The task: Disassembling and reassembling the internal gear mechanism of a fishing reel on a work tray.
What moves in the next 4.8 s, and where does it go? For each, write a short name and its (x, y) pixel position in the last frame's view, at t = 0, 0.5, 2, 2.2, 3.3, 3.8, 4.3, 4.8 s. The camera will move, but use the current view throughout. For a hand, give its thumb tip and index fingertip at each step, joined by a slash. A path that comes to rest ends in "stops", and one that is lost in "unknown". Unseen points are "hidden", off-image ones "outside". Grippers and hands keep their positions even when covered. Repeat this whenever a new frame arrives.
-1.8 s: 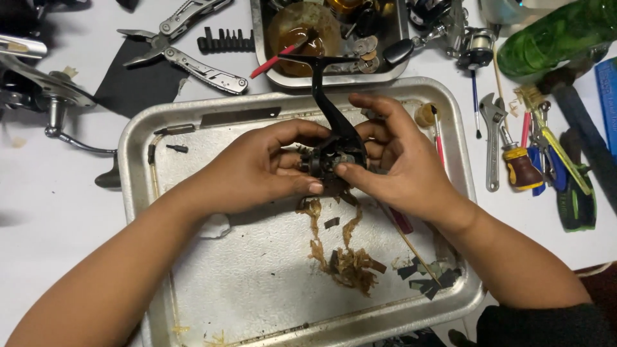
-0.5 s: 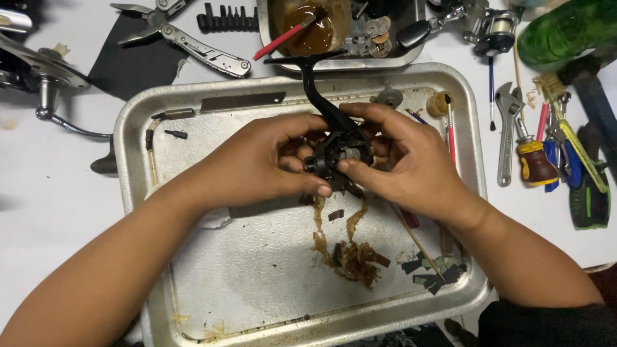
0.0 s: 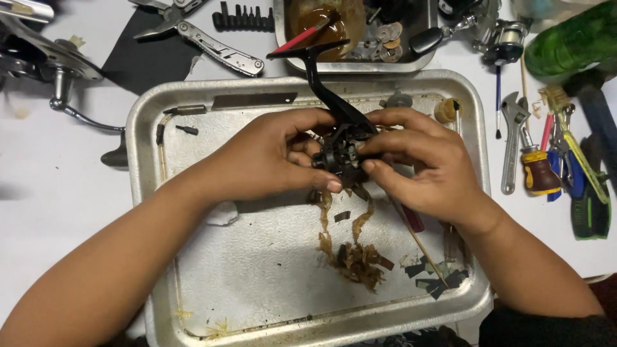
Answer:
left hand: (336, 191)/(343, 127) (338, 195)/(351, 141) (337, 195)/(352, 143) (336, 197)/(352, 139) (335, 197)/(352, 143) (334, 197)/(350, 143) (334, 198)/(353, 145) (333, 197)/(349, 139)
right hand: (367, 164)/(363, 151) (362, 163)/(361, 151) (363, 162)/(364, 155) (362, 167)/(365, 156) (368, 170)/(362, 161) (368, 167)/(362, 162) (367, 170)/(361, 161) (374, 161)/(374, 141)

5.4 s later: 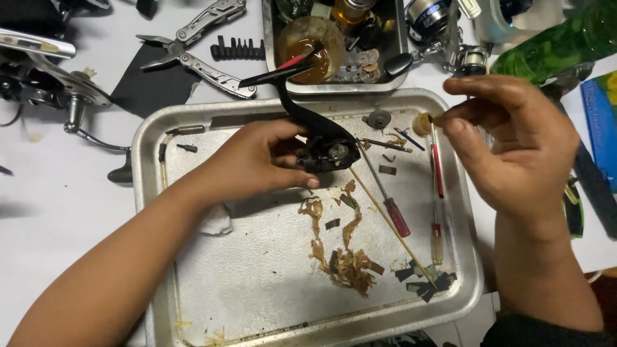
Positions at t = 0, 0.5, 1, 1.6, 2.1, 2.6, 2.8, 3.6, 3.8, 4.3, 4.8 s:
black fishing reel body: (330, 145) (330, 148) (327, 146) (326, 147) (328, 143) (309, 116) (303, 111) (302, 106) (305, 115) (306, 117) (309, 120)
left hand: (318, 187)/(324, 145) (316, 191)/(324, 138) (315, 190)/(322, 131) (314, 179)/(315, 126) (314, 178)/(312, 123) (304, 155)/(307, 111) (299, 142)/(301, 100) (296, 138)/(283, 90) (299, 149)/(288, 102) (300, 151)/(300, 108) (304, 151)/(307, 113)
right hand: (444, 120)/(459, 92) (464, 165)/(471, 146) (464, 157)/(464, 151) (456, 156)/(461, 148) (465, 152)/(469, 145) (424, 159)/(424, 151) (390, 157)/(389, 151) (440, 26)/(431, 20) (410, 28)/(408, 33) (399, 36)/(390, 40) (400, 28)/(397, 27)

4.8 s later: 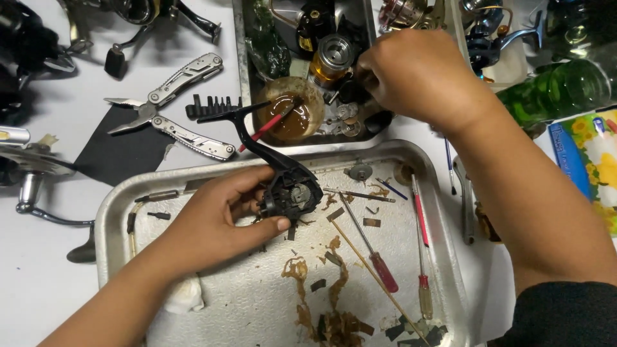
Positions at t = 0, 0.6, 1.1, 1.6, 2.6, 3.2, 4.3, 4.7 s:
black fishing reel body: (291, 188) (291, 188) (291, 188) (290, 187) (289, 185) (290, 185) (291, 188) (300, 207)
small metal spring clip: hidden hidden hidden hidden hidden hidden (353, 130) (352, 189)
left hand: (287, 225)/(289, 177) (284, 226)/(280, 174) (284, 227)/(277, 171) (284, 227)/(276, 171) (283, 223)/(282, 173) (285, 225)/(283, 173) (281, 230)/(275, 173) (279, 241)/(286, 190)
right hand: (379, 88)/(375, 85) (359, 99)/(367, 89) (355, 103)/(372, 87) (363, 85)/(374, 72) (354, 111)/(355, 107) (324, 129)/(336, 122) (362, 140)/(357, 132) (365, 197)/(358, 179)

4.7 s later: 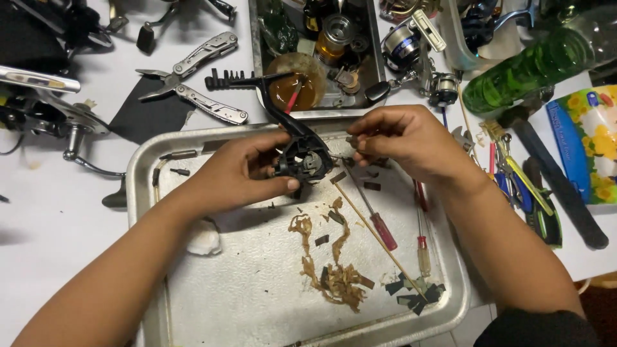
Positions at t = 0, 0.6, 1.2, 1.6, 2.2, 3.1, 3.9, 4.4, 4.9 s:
black fishing reel body: (304, 154) (291, 135) (301, 155) (309, 165) stops
small metal spring clip: (351, 141) (353, 140) (347, 141) (343, 145) (336, 156) (355, 139) (349, 146) (349, 145) (339, 149)
left hand: (284, 182)/(291, 141) (282, 170)/(280, 129) (285, 184)/(288, 141) (300, 198)/(309, 151) (303, 202)/(312, 156) (298, 199)/(305, 155) (301, 200)/(308, 156) stops
right hand: (362, 147)/(356, 132) (363, 131)/(360, 117) (356, 140)/(351, 122) (352, 144)/(349, 135) (338, 159)/(341, 153) (367, 137)/(371, 140) (354, 158)/(364, 145) (352, 153)/(357, 128) (345, 157)/(347, 144)

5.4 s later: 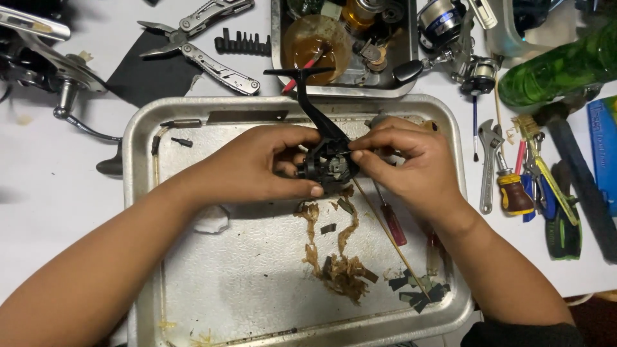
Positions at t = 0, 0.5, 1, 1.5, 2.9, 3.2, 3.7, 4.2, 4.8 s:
small metal spring clip: (348, 150) (353, 144) (362, 142) (379, 127) (362, 140) (363, 140) (363, 140) (356, 140) (346, 154)
right hand: (350, 154)/(355, 148) (358, 147)/(360, 142) (367, 144)/(367, 137) (385, 124)/(379, 113) (364, 150)/(361, 129) (368, 145)/(360, 127) (366, 145)/(370, 130) (361, 147)/(362, 131) (352, 152)/(350, 152)

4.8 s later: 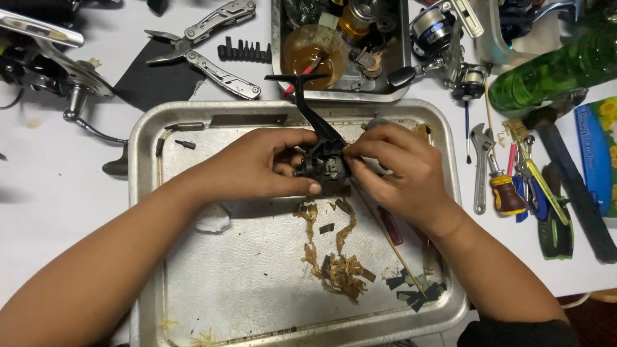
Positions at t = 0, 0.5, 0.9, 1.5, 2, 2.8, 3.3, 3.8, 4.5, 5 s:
black fishing reel body: (327, 158) (326, 160) (327, 166) (328, 169) (323, 170) (322, 166) (324, 173) stops
left hand: (315, 194)/(328, 148) (316, 197)/(331, 149) (316, 199)/(332, 152) (320, 200)/(335, 162) (323, 175)/(323, 166) (321, 169)/(325, 164) (322, 178)/(326, 172) (326, 177)/(327, 177) (323, 174)/(326, 171) (323, 175)/(332, 167)
right hand: (349, 153)/(347, 153) (344, 156)/(342, 156) (341, 159)/(342, 156) (345, 166)/(348, 164) (340, 172)/(340, 167) (341, 165)/(338, 157) (335, 172)/(340, 166) (335, 171)/(341, 168) (345, 166)/(344, 152) (340, 181)/(341, 136)

